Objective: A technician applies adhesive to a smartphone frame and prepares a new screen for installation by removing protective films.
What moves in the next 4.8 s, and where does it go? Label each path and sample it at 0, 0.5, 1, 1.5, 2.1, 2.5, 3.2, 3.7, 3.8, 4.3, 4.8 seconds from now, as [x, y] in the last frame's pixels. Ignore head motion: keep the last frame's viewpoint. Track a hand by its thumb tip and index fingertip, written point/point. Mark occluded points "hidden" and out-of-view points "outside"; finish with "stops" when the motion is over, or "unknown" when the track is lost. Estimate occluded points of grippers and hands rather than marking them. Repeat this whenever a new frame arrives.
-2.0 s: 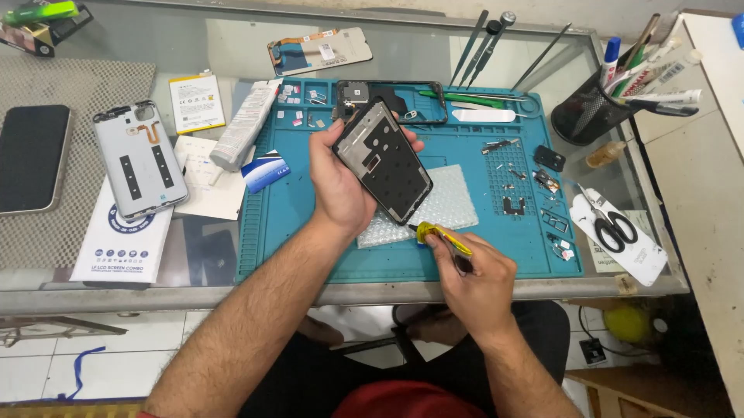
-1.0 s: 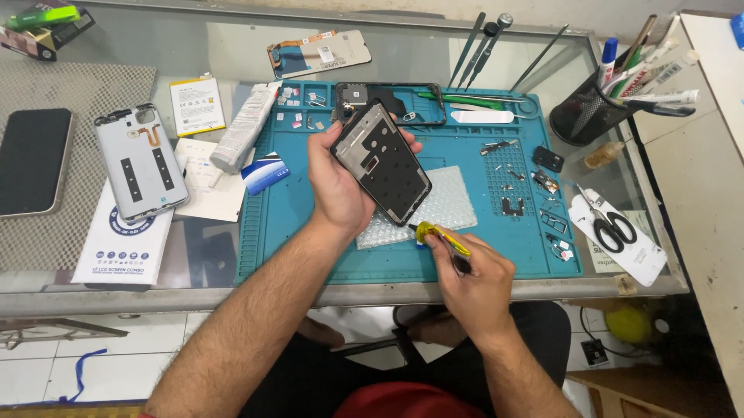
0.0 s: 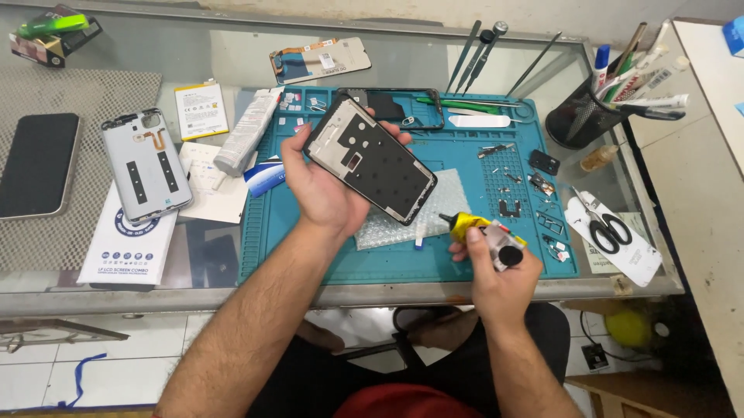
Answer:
black smartphone frame: [371, 159] [380, 166] [400, 180] [399, 213] [395, 198] stops
yellow glue tube: [485, 236] [476, 195] [500, 185] [512, 175] [493, 210] [484, 214] [478, 213] stops
left hand: [304, 127]/[372, 108] [304, 135]/[372, 114] [351, 155]/[384, 137] [397, 212]/[401, 178] [382, 202]/[397, 164] stops
right hand: [468, 227]/[458, 245] [489, 196]/[458, 192] [513, 186]/[484, 181] [524, 172]/[489, 169] [476, 205]/[471, 219] [472, 206]/[473, 223] [468, 205]/[470, 207] [465, 206]/[467, 205] stops

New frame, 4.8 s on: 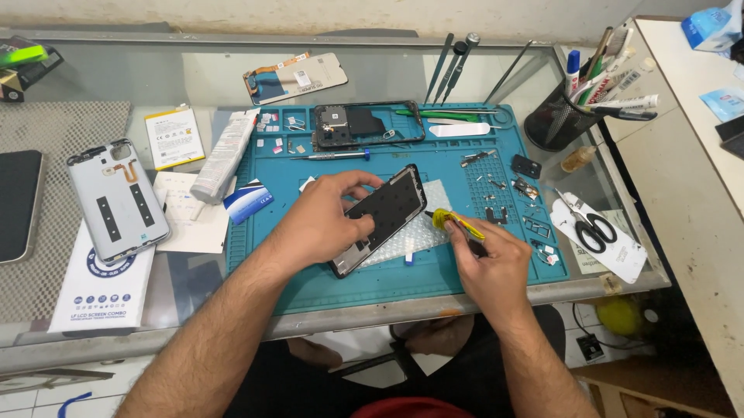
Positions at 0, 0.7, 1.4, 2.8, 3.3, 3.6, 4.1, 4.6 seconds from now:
right hand: [449, 223]/[451, 218] [448, 224]/[449, 217] [441, 229]/[442, 221] [444, 225]/[445, 219] [443, 226]/[443, 219] [439, 229]/[440, 220] [438, 231]/[437, 223] [435, 232]/[434, 225]

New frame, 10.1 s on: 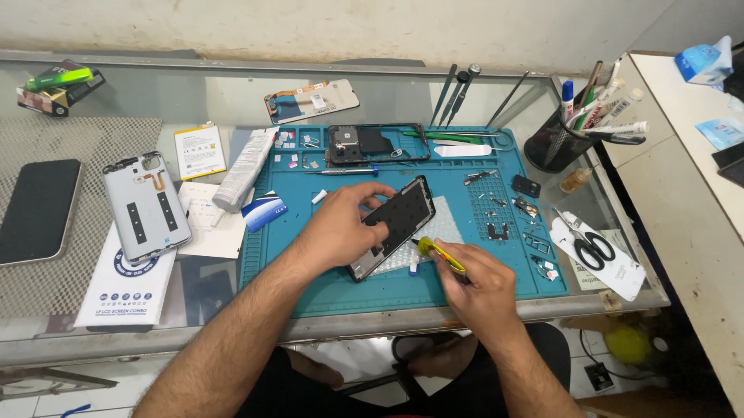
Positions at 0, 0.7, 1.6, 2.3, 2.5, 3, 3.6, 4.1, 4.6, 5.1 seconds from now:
yellow glue tube: [444, 257] [442, 259] [438, 263] [432, 267] [434, 265] [430, 268] [429, 268] [424, 273] [422, 275] [416, 279]
right hand: [435, 253]/[431, 246] [430, 258]/[428, 247] [428, 262]/[425, 249] [423, 265]/[419, 253] [424, 267]/[423, 249] [421, 270]/[421, 253] [422, 271]/[421, 253] [419, 276]/[415, 259] [416, 277]/[412, 260] [411, 281]/[408, 265]

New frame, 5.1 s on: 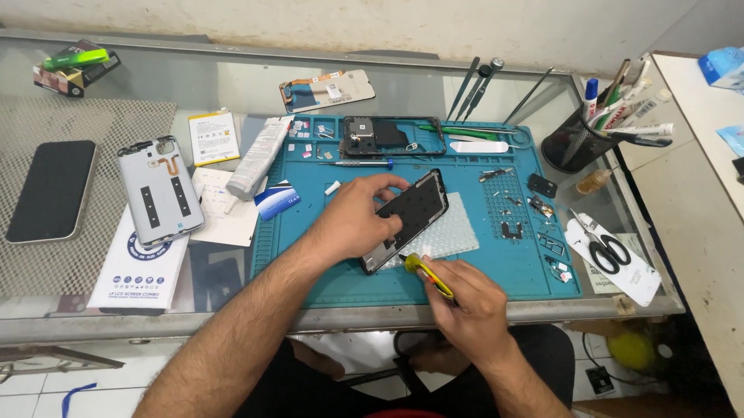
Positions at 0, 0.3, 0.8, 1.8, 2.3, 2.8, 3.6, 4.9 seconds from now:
black smartphone frame: [405, 221] [404, 220] [403, 220] [402, 218] [401, 218] [401, 219] [403, 209] [435, 120]
yellow glue tube: [430, 275] [428, 276] [426, 277] [430, 271] [429, 272] [424, 278] [442, 278] [553, 175]
left hand: [395, 222]/[409, 190] [395, 221]/[408, 190] [395, 220]/[407, 190] [393, 220]/[405, 188] [393, 220]/[405, 188] [394, 217]/[405, 188] [395, 208]/[402, 178] [402, 102]/[422, 86]
right hand: [425, 277]/[423, 261] [422, 279]/[421, 261] [420, 279]/[418, 263] [425, 273]/[423, 257] [422, 273]/[422, 257] [418, 281]/[418, 266] [427, 275]/[427, 260] [539, 171]/[524, 166]

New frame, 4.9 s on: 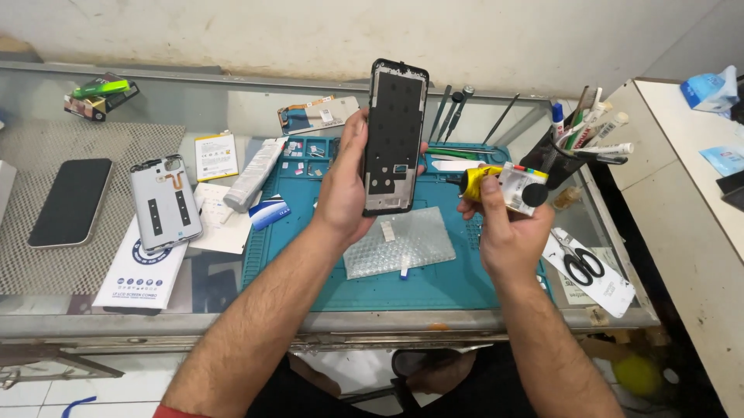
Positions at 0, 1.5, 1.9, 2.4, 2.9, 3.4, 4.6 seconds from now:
black smartphone frame: [394, 138] [383, 146] [380, 145] [380, 146] [378, 145] [375, 142] [370, 138]
yellow glue tube: [502, 186] [464, 208] [462, 209] [462, 210] [460, 210] [458, 211] [451, 217]
left hand: [363, 123]/[383, 110] [354, 136]/[386, 120] [352, 135]/[383, 117] [351, 135]/[383, 117] [349, 133]/[379, 116] [347, 133]/[379, 118] [343, 134]/[374, 117]
right hand: [489, 182]/[478, 178] [453, 200]/[446, 213] [451, 199]/[445, 215] [449, 200]/[444, 213] [445, 199]/[441, 219] [440, 201]/[439, 222] [438, 208]/[436, 217]

